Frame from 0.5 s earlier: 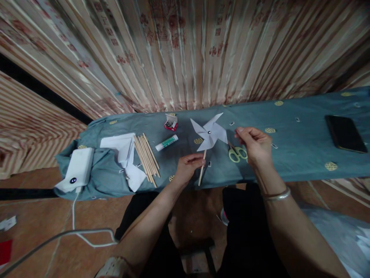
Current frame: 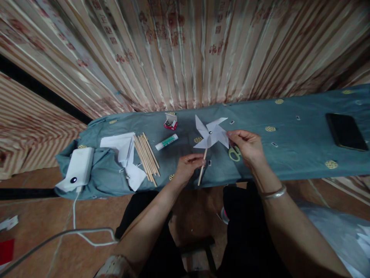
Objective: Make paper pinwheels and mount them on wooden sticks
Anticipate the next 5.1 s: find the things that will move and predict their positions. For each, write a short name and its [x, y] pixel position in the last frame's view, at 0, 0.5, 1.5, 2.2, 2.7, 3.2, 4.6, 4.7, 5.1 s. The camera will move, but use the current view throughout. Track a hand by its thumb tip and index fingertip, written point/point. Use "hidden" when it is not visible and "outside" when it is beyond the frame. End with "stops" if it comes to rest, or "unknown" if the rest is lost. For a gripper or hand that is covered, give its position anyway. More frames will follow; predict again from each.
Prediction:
right hand: [225, 133]/[227, 137] [222, 135]/[225, 140] [212, 141]/[216, 146] [207, 145]/[212, 150] [210, 144]/[213, 149] [221, 136]/[223, 140] [211, 141]/[212, 148] [210, 141]/[212, 148] [212, 140]/[216, 149]

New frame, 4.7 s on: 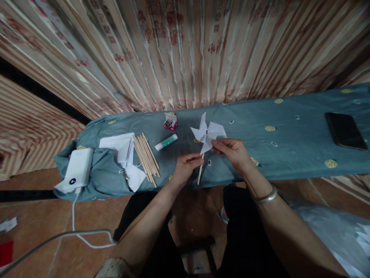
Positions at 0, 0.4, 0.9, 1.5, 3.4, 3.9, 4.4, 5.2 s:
white paper pinwheel on wooden stick: [207, 137] [207, 137] [205, 136] [194, 128] hidden [269, 110] stops
left hand: [206, 161]/[203, 156] [206, 160]/[203, 156] [206, 160]/[203, 155] [203, 154]/[199, 150] [180, 166]/[183, 164] [171, 172]/[177, 181] [184, 185]/[185, 192] [194, 191]/[195, 192]
right hand: [210, 141]/[212, 149] [212, 140]/[216, 149] [213, 140]/[213, 148] [200, 161]/[202, 164] unknown

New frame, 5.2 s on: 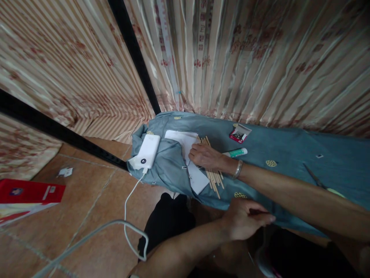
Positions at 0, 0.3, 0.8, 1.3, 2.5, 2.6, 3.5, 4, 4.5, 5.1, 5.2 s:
white square paper sheet: [189, 147] [200, 152] [282, 180] [264, 184] [257, 182] [258, 182] [263, 183] [265, 183] [269, 193] [266, 191] [266, 190]
left hand: [278, 220]/[275, 222] [273, 217]/[270, 221] [259, 203]/[258, 185] [258, 191]/[259, 181] [257, 220]/[261, 198] [257, 219]/[261, 197] [244, 205]/[253, 189] [269, 203]/[280, 195] [261, 200]/[262, 199] [260, 198]/[258, 192] [262, 202]/[265, 190]
right hand: [194, 155]/[193, 159] [215, 159]/[213, 161] [292, 204]/[281, 199] [276, 187]/[270, 189] [266, 185]/[268, 178] [266, 187]/[268, 177] [278, 193]/[275, 189] [281, 204]/[269, 200] [294, 213]/[279, 200] [281, 193]/[275, 194] [279, 190]/[273, 192]

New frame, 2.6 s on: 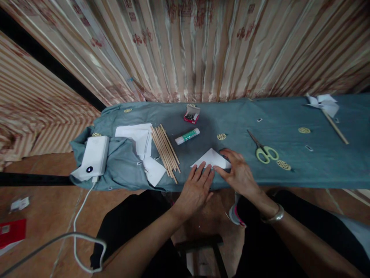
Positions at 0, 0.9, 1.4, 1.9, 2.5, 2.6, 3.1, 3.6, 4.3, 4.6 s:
white square paper sheet: [211, 160] [213, 160] [212, 160] [218, 167] [216, 166] stops
left hand: [213, 193]/[214, 172] [199, 185]/[203, 169] [215, 177]/[223, 167] [212, 175]/[214, 174] [209, 175]/[208, 170] [210, 178]/[212, 166] [213, 191]/[220, 175] [213, 191]/[219, 174] [212, 189]/[217, 173] [201, 192]/[208, 177]
right hand: [215, 163]/[218, 153] [225, 165]/[224, 161] [224, 175]/[216, 174] [236, 179]/[225, 171] [226, 165]/[223, 167] [224, 163]/[222, 165] [221, 161]/[221, 163] [220, 160]/[221, 163] [220, 170]/[221, 158] [235, 166]/[234, 157]

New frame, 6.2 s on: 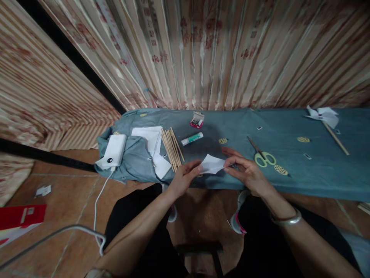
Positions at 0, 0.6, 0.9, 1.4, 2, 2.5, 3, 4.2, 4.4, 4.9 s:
white square paper sheet: [212, 164] [210, 159] [209, 149] [218, 140] [220, 133] [211, 133] [202, 129] [213, 134] [211, 133] [203, 135]
green-handled scissors: [261, 155] [261, 155] [261, 155] [259, 154] [248, 155] [244, 157] [227, 168] [227, 168] [228, 166] [227, 164]
left hand: [204, 166]/[205, 163] [210, 162]/[206, 166] [209, 152]/[204, 154] [215, 143]/[213, 144] [219, 135]/[215, 135] [214, 133]/[207, 132] [202, 131]/[197, 132] [209, 135]/[206, 138] [209, 134]/[205, 136] [205, 135]/[200, 134]
right hand: [223, 169]/[224, 169] [226, 164]/[226, 163] [251, 146]/[247, 143] [261, 160]/[262, 155] [248, 154]/[244, 151] [239, 155]/[230, 156] [223, 169]/[215, 168] [226, 165]/[217, 166] stops

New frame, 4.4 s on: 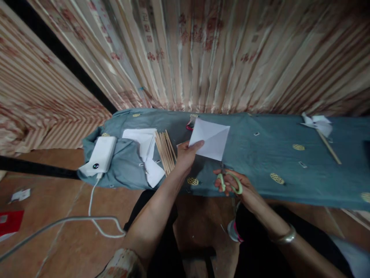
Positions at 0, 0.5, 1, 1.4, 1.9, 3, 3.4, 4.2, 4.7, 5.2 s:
white square paper sheet: [209, 139] [202, 141] [195, 134] [202, 128] [209, 134] [216, 140] [216, 140] [217, 142] [219, 143] [220, 144]
green-handled scissors: [226, 177] [230, 174] [225, 176] [233, 175] [234, 179] [231, 177] stops
left hand: [207, 142]/[203, 143] [203, 143]/[197, 140] [199, 137]/[192, 135] [203, 130]/[196, 130] [207, 137]/[203, 137] [213, 143]/[209, 143] [213, 143]/[208, 143] [214, 145]/[211, 145] [215, 145]/[211, 146] [216, 147]/[212, 147]
right hand: [225, 174]/[215, 174] [224, 173]/[212, 175] [220, 178]/[208, 178] [225, 180]/[215, 176] [227, 189]/[219, 179] [227, 184]/[218, 179] stops

